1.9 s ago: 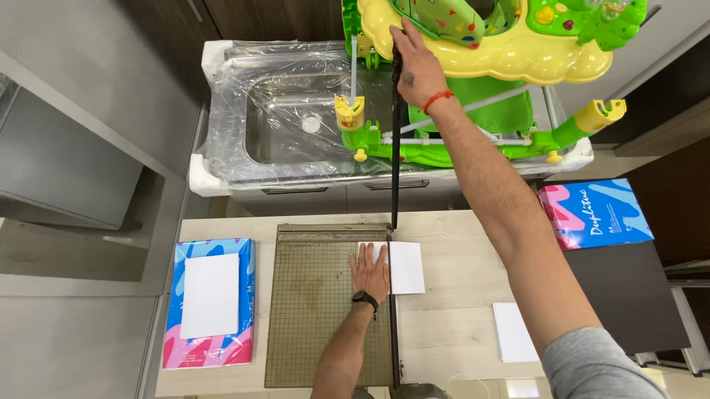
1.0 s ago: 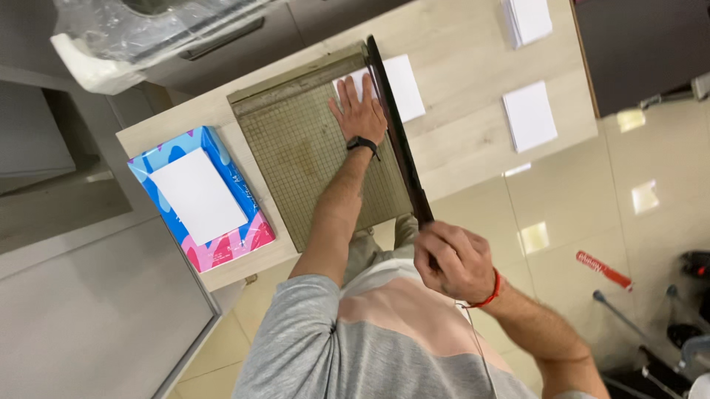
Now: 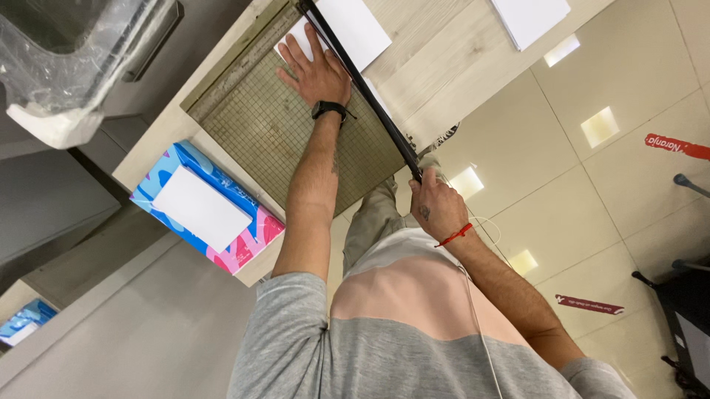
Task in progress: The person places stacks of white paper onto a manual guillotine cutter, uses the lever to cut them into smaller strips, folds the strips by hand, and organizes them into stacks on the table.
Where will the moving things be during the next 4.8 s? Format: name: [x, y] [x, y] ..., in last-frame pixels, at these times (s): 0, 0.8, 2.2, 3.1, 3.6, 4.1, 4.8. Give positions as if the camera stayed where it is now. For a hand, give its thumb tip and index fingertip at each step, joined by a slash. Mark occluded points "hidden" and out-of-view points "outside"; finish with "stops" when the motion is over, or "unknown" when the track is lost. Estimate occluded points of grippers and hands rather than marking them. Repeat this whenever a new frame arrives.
black guillotine cutter lever: [364, 91] [363, 98] outside outside stops
small stack of white paper: [349, 35] outside outside outside [398, 16] [462, 92] [472, 60]
left hand: [326, 52]/[305, 25] [326, 49]/[305, 23] [324, 13]/outside outside [394, 27]/outside [447, 92]/[439, 47] [457, 60]/[462, 51]
right hand: [414, 183]/[426, 183] [411, 207]/[410, 182] outside [374, 7]/[392, 1] [458, 75]/[469, 94] [479, 101]/[479, 100] [487, 60]/[487, 50]

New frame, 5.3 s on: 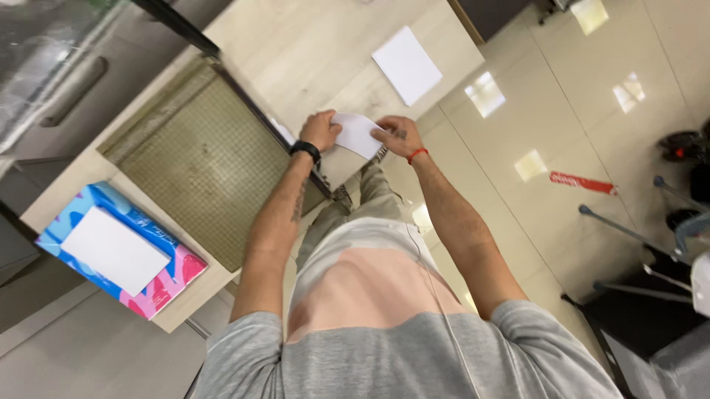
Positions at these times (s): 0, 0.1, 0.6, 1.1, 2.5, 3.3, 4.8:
small stack of white paper: [357, 133] [360, 137] [395, 102] [400, 84] [401, 61] stops
left hand: [340, 122]/[339, 114] [347, 126]/[347, 123] [381, 112]/[379, 119] [389, 95]/[386, 100] [399, 192]/[409, 192] [305, 230]/[328, 248] [155, 287]/[153, 271]
right hand: [369, 133]/[371, 127] [367, 133]/[368, 127] [400, 99]/[403, 93] [408, 83]/[412, 81] [368, 155]/[340, 164] [333, 226]/[329, 253] [167, 266]/[141, 259]

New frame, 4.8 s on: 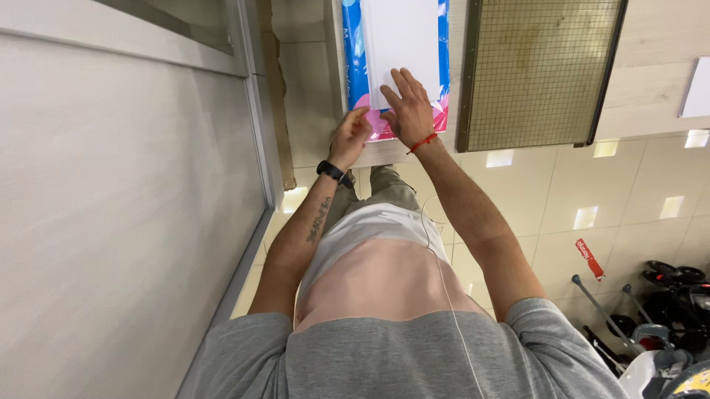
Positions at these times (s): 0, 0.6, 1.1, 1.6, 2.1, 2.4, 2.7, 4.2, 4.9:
left hand: [373, 124]/[370, 107] [382, 117]/[383, 96] [386, 108]/[388, 96] [389, 99]/[386, 96] [390, 98]/[385, 95] [388, 97]/[384, 94] [393, 98]/[384, 94] [380, 103]/[384, 87] [378, 104]/[385, 86]
right hand: [384, 112]/[382, 88] [393, 98]/[392, 79] [393, 99]/[395, 77] [391, 102]/[395, 76] [390, 101]/[394, 76] [391, 101]/[394, 75] [393, 100]/[394, 76] [393, 95]/[393, 75] [388, 101]/[391, 71]

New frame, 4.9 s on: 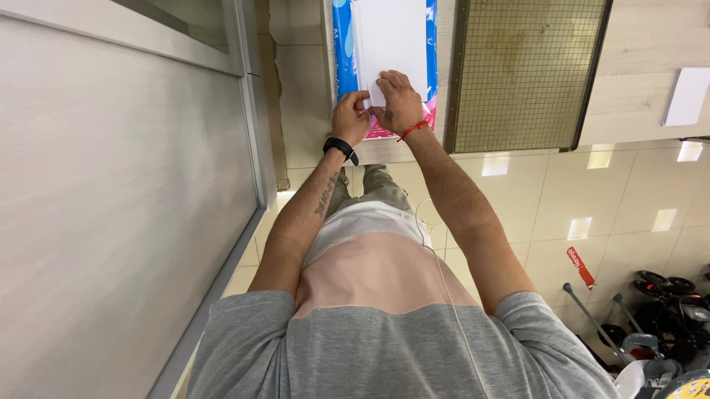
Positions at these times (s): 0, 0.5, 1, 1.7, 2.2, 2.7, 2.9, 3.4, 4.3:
bunch of white paper sheets: [393, 49] [393, 48] [391, 46] [391, 46] [390, 50] [434, 45] [463, 80] [507, 110] [514, 107]
left hand: [363, 112]/[370, 94] [364, 110]/[372, 88] [366, 109]/[362, 82] [364, 114]/[365, 84] [369, 115]/[374, 91] [368, 114]/[362, 86] [403, 94]/[387, 42] [462, 101]/[467, 97] [467, 106]/[475, 98]
right hand: [372, 109]/[376, 79] [369, 105]/[375, 79] [370, 104]/[376, 79] [369, 103]/[376, 78] [377, 102]/[375, 83] [462, 74]/[458, 68] [502, 97]/[501, 92] [556, 121]/[559, 111] [548, 112]/[553, 99]

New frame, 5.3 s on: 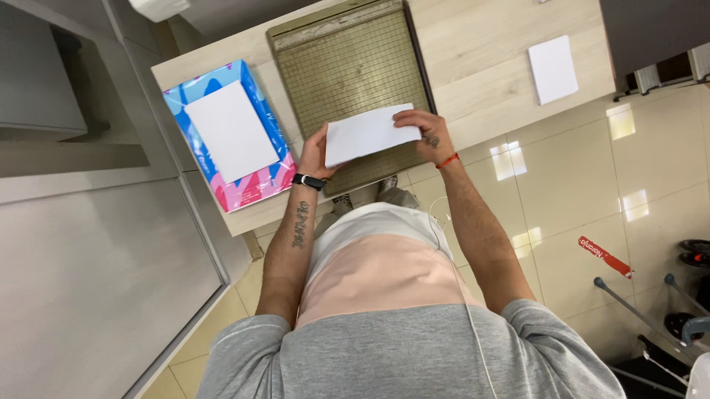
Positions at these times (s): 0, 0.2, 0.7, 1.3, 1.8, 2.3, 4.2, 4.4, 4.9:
black guillotine cutter lever: hidden hidden hidden outside outside outside outside outside [460, 68]
bunch of white paper sheets: [372, 133] [383, 122] [422, 87] [433, 36] [432, 29] [430, 30] [418, 39] [409, 35] [419, 48]
left hand: [332, 119]/[347, 123] [360, 123]/[351, 117] [403, 94]/[390, 86] [423, 43]/[399, 33] [425, 38]/[398, 27] [428, 31]/[400, 28] [411, 47]/[399, 21] [412, 53]/[407, 26] [416, 59]/[406, 32]
right hand: [408, 133]/[390, 125] [427, 123]/[406, 110] [446, 59]/[442, 58] [444, 15]/[442, 17] [443, 8]/[440, 10] [442, 9]/[438, 12] outside outside [482, 169]/[490, 146]

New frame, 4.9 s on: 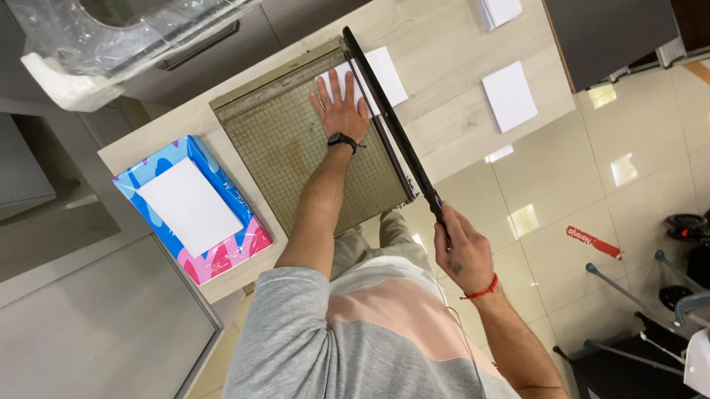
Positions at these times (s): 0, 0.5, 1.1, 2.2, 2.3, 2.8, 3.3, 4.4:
black guillotine cutter lever: [396, 127] [391, 120] [392, 123] [386, 121] [387, 121] [393, 123] [381, 59] outside
bunch of white paper sheets: [364, 85] [368, 81] [367, 81] [363, 84] [364, 84] [369, 76] [362, 72] [363, 67]
left hand: [362, 97]/[348, 70] [364, 94]/[352, 67] [362, 95]/[349, 68] [363, 96]/[351, 70] [364, 97]/[352, 70] [365, 92]/[353, 64] [367, 86]/[351, 55] [348, 79]/[341, 55]
right hand: [436, 226]/[440, 203] [427, 224]/[431, 203] [422, 211]/[437, 217] [420, 204]/[427, 209] [419, 204]/[426, 207] [428, 221]/[433, 197] [393, 94]/[412, 59] outside

